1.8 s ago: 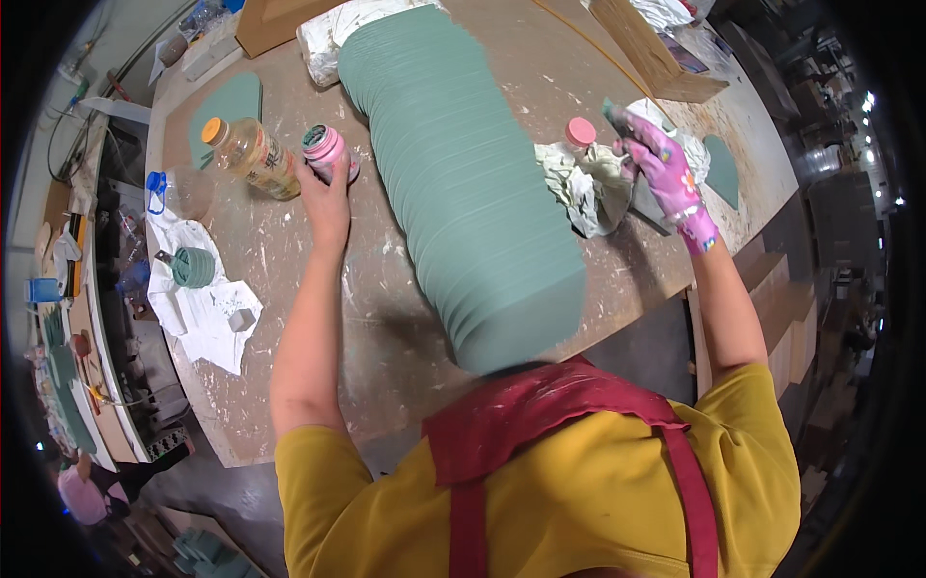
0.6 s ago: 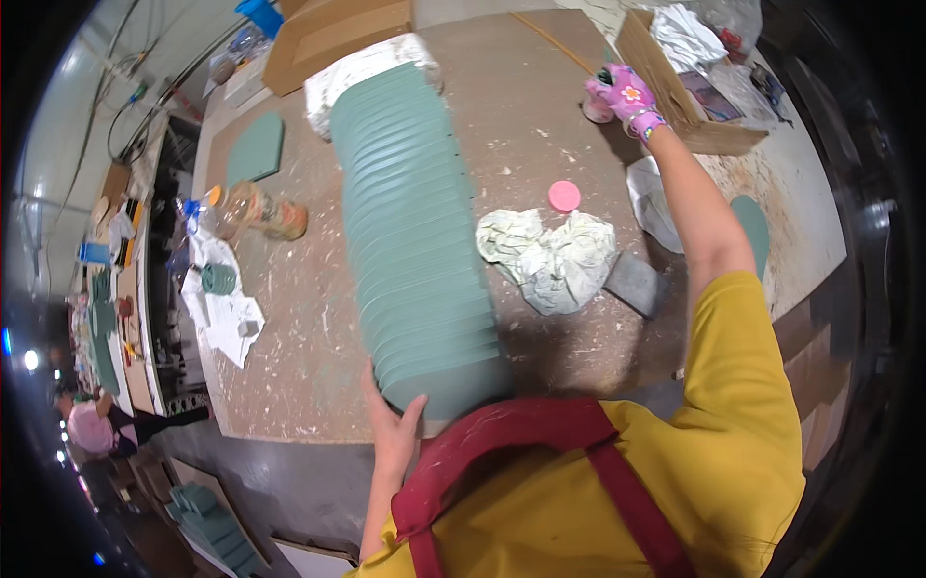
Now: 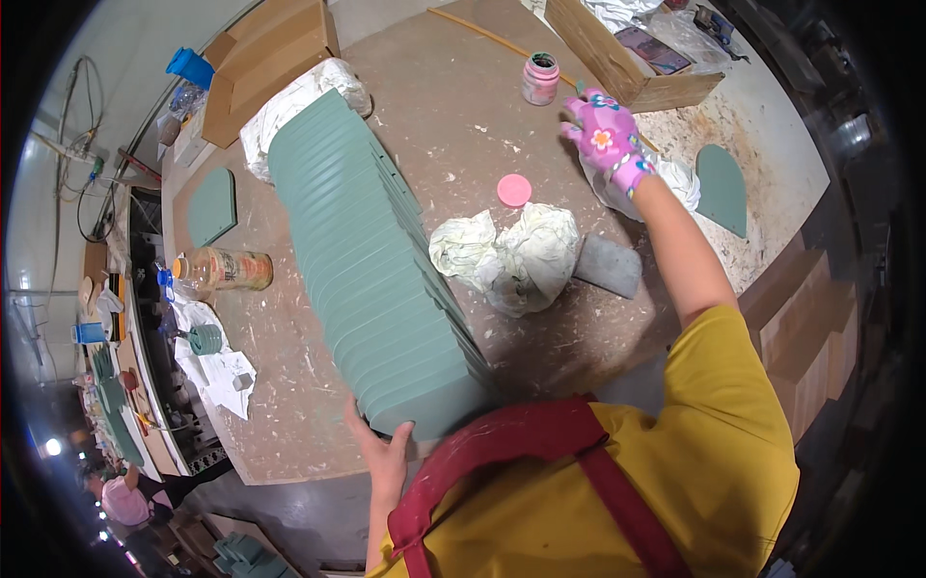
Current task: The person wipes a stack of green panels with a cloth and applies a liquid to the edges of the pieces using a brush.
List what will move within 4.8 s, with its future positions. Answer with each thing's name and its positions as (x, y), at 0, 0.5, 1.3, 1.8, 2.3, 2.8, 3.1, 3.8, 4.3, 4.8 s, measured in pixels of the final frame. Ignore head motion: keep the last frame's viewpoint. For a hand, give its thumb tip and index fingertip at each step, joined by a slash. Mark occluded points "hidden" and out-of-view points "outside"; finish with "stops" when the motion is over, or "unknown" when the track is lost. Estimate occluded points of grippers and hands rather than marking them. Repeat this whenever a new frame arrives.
round pink lid: (514, 189) (541, 56) (533, 60) stops
small green-stained scraper: (582, 90) (578, 96) (573, 108) stops
crumpled green-stained wiping cloth: (509, 256) (509, 256) (494, 265) (348, 207) (305, 245) (358, 258) (466, 160) (378, 158) (313, 205) (428, 118)
left hand: (410, 422)/(355, 391) (408, 423)/(350, 393) (417, 412)/(357, 383) (326, 263)/(293, 237) (336, 255)/(324, 220) (340, 271)/(313, 230) (343, 266)/(316, 232) (344, 268)/(315, 228) (347, 268)/(319, 229) (309, 235)/(300, 212)
right hand: (565, 126)/(569, 111) (532, 71)/(534, 44) (482, 272)/(473, 222) (366, 197)/(348, 182) (340, 243)/(317, 237) (392, 254)/(373, 239) (462, 142)/(469, 125) (395, 161)/(392, 153) (347, 217)/(346, 209) (416, 103)/(423, 85)

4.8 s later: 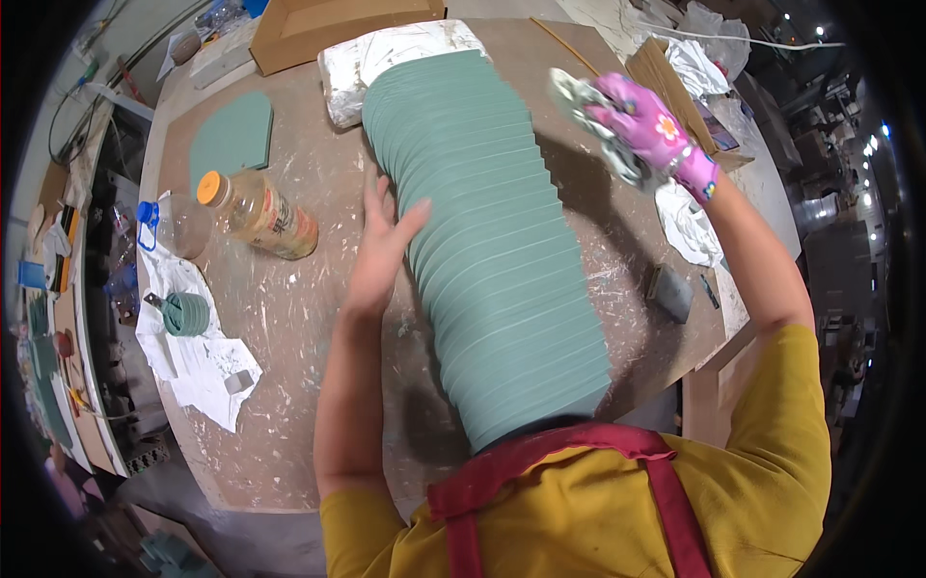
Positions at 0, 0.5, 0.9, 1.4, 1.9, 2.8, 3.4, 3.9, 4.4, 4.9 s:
crumpled green-stained wiping cloth: (605, 127) (480, 120) (433, 113) (480, 99) (454, 89) (435, 79) (572, 90) (562, 61) (585, 106) (616, 191)
left hand: (422, 198)/(379, 171) (430, 191)/(385, 172) (440, 187)/(391, 166) (435, 192)/(391, 173) (432, 123)/(368, 109) (426, 126)/(366, 108) (426, 131)/(368, 112) (423, 124)/(364, 106) (427, 128)/(370, 106) (300, 202)/(267, 167)
right hand: (591, 108)/(589, 94) (477, 131)/(463, 110) (427, 133)/(408, 115) (489, 107)/(474, 99) (466, 91)/(454, 78) (448, 79)/(430, 65) (542, 72)/(540, 67) (553, 59)/(539, 51) (575, 99)/(572, 93) (637, 235)/(651, 195)

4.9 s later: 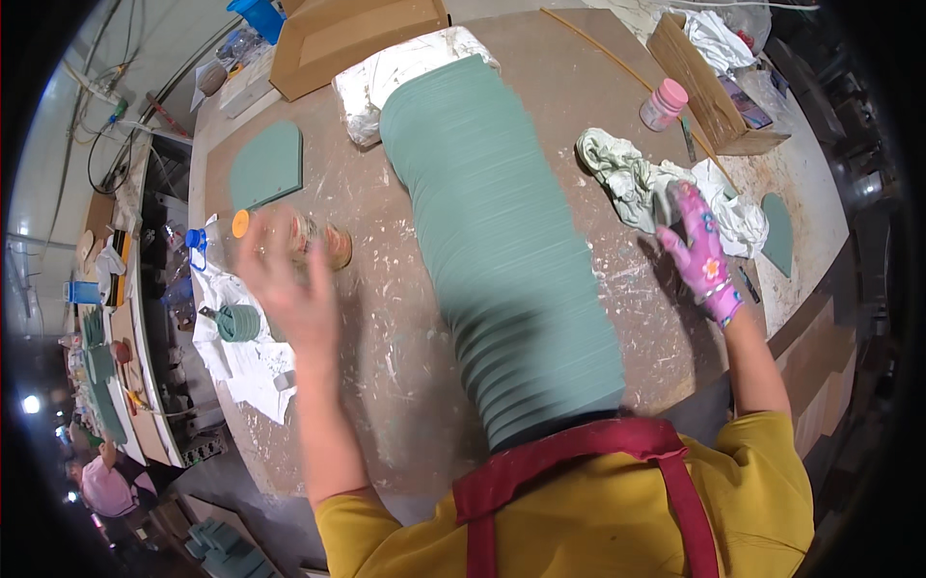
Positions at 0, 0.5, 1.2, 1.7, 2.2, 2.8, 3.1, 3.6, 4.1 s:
plastic bottle with orange cap: (299, 240) (294, 165) (578, 76) (587, 85) stops
small gray sponge applicator: (284, 380) (284, 380) (284, 380) (284, 380) (284, 380) (280, 367) (288, 344) (289, 324) (286, 302)
left hand: (316, 233)/(281, 207) (263, 99)/(240, 76) (599, 53)/(583, 13) (240, 350)/(221, 327) (257, 412)/(250, 400) (205, 352)/(199, 339) (219, 294)/(213, 284) (231, 317)/(226, 313) (224, 312)/(223, 314)
right hand: (661, 228)/(674, 183) (612, 315)/(616, 272) (608, 314)/(611, 283) (613, 298)/(615, 263) (385, 416)/(378, 362) (285, 369)/(284, 351) (285, 339)/(281, 321) (286, 325)/(287, 304) (276, 304)/(283, 279)

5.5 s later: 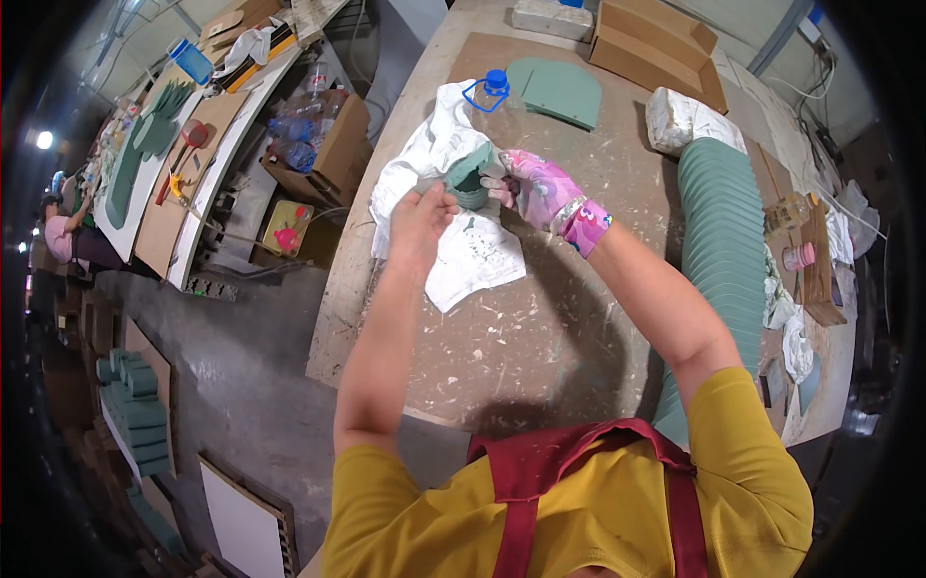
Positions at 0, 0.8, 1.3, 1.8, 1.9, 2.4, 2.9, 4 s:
small gray sponge applicator: (492, 169) (501, 189) (769, 316) (743, 393) (743, 391) (708, 302) (517, 168) (582, 163)
left hand: (437, 179)/(439, 187) (433, 184)/(435, 193) (558, 263)/(551, 222) (647, 412)/(641, 350) (647, 410)/(637, 351) (533, 255)/(515, 229) (448, 170)/(441, 169) (484, 186)/(466, 152)
right hand: (504, 153)/(491, 154) (520, 182)/(497, 180) (792, 316)/(783, 299) (764, 396)/(750, 375) (759, 395)/(751, 377) (733, 298)/(717, 280) (521, 157)/(514, 158) (608, 154)/(570, 150)

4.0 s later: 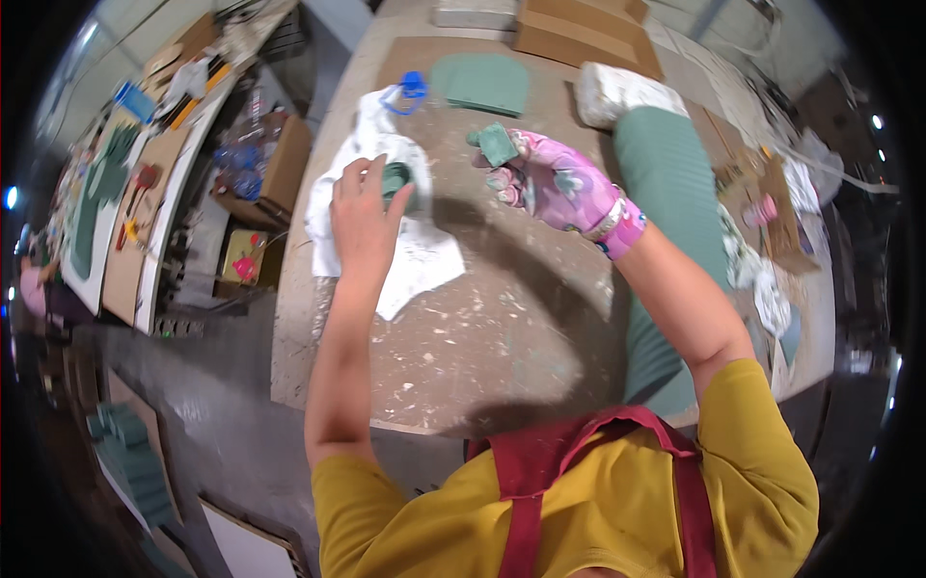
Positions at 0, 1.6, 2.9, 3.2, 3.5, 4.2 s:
small gray sponge applicator: (495, 144) hidden (732, 322) (730, 319) (727, 315) hidden
left hand: (406, 184)/(383, 154) (616, 391)/(604, 345) stops
right hand: (520, 130)/(482, 134) (642, 383)/(638, 354) (734, 325)/(743, 313) (637, 351)/(633, 331) (723, 318)/(732, 307) (646, 327)/(641, 313)

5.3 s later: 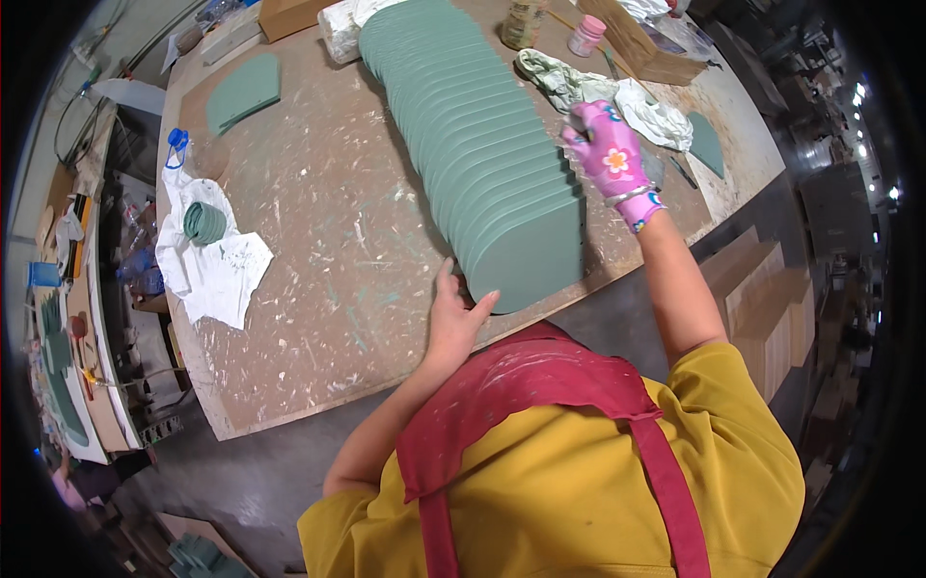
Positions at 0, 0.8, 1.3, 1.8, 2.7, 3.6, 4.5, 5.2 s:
small gray sponge applicator: (566, 130) (558, 122) (532, 127) (530, 129) hidden hidden (561, 114) (554, 122)
right hand: (568, 123)/(575, 114) (554, 117)/(562, 97) (542, 136)/(538, 105) (549, 141)/(539, 101) (438, 196)/(426, 174) (438, 169)/(425, 151) (570, 125)/(568, 92) (565, 139)/(559, 105)

